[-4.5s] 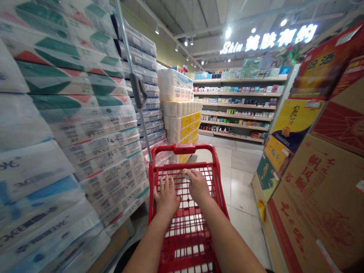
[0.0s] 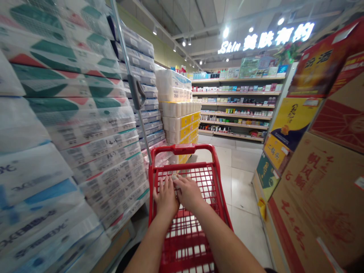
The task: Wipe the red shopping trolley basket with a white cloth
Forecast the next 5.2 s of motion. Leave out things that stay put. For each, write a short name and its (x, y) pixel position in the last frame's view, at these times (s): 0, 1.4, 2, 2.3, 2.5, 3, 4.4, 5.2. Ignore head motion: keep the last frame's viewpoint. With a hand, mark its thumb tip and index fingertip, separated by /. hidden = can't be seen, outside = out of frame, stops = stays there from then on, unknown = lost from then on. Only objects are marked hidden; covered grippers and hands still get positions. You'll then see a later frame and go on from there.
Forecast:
small white cloth: (176, 179) (192, 179) (197, 174) (192, 173) (195, 173) (197, 172) (203, 173) (204, 173)
left hand: (174, 192)/(171, 178) (187, 188)/(185, 173) stops
right hand: (182, 188)/(174, 179) (196, 190)/(188, 182) (200, 189)/(195, 176) (197, 189)/(191, 176) (198, 187)/(192, 175) (201, 186)/(193, 173) (207, 185)/(199, 175) (207, 185)/(201, 177)

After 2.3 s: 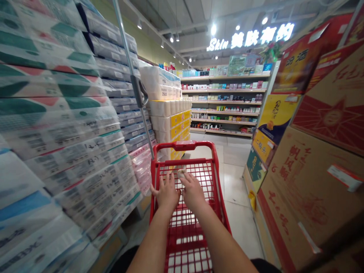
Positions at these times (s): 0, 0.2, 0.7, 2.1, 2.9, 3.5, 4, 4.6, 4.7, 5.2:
small white cloth: (181, 174) (185, 174) (186, 173) (193, 174) (194, 173) (190, 173) (181, 181) (189, 175) (189, 175) (194, 174)
right hand: (187, 190)/(181, 177) (188, 188)/(182, 176) (191, 186)/(183, 174) (197, 185)/(189, 175) (197, 185)/(191, 177) (190, 187)/(184, 175) (187, 188)/(179, 181) (194, 185)/(187, 179) stops

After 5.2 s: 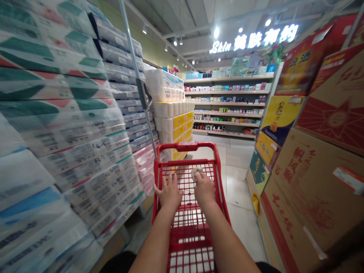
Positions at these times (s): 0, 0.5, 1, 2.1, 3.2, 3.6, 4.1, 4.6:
small white cloth: (196, 174) (189, 175) (181, 178) (189, 175) (198, 174) (198, 174) (187, 179) (200, 173)
right hand: (197, 184)/(191, 179) (191, 188)/(184, 182) (186, 189)/(179, 183) (190, 186)/(185, 183) (198, 184)/(192, 178) (200, 184)/(193, 176) (193, 186)/(187, 184) (201, 183)/(195, 175)

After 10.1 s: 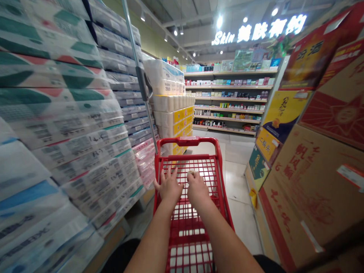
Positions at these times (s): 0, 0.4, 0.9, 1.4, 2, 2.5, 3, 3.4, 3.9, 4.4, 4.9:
small white cloth: (191, 175) (193, 176) (192, 176) (193, 177) (191, 185) (192, 188) (194, 185) (195, 182) (186, 190) stops
left hand: (180, 183)/(177, 169) (180, 183)/(180, 168) (184, 183)/(183, 173) (187, 204)/(189, 187) (176, 199)/(186, 183) (179, 196)/(187, 181) (180, 201)/(188, 186) (174, 200)/(180, 176) (173, 195)/(180, 177) stops
right hand: (192, 188)/(187, 178) (194, 179)/(191, 177) (192, 180)/(189, 177) (193, 180)/(190, 178) (193, 197)/(186, 190) (195, 197)/(188, 190) (194, 193)/(188, 184) (194, 191)/(189, 184) (187, 198)/(183, 188) (189, 196)/(183, 189) (188, 195)/(180, 188)

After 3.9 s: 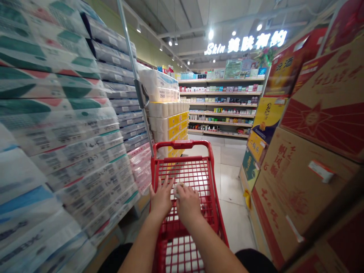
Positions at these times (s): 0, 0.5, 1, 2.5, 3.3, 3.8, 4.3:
small white cloth: (179, 190) (180, 187) (178, 188) (176, 182) (182, 177) (190, 175) (194, 174)
right hand: (180, 197)/(176, 189) (181, 196)/(176, 190) (181, 195)/(174, 188) (182, 196)/(172, 188) (187, 193)/(178, 181) (190, 191)/(184, 181) (193, 186)/(192, 172)

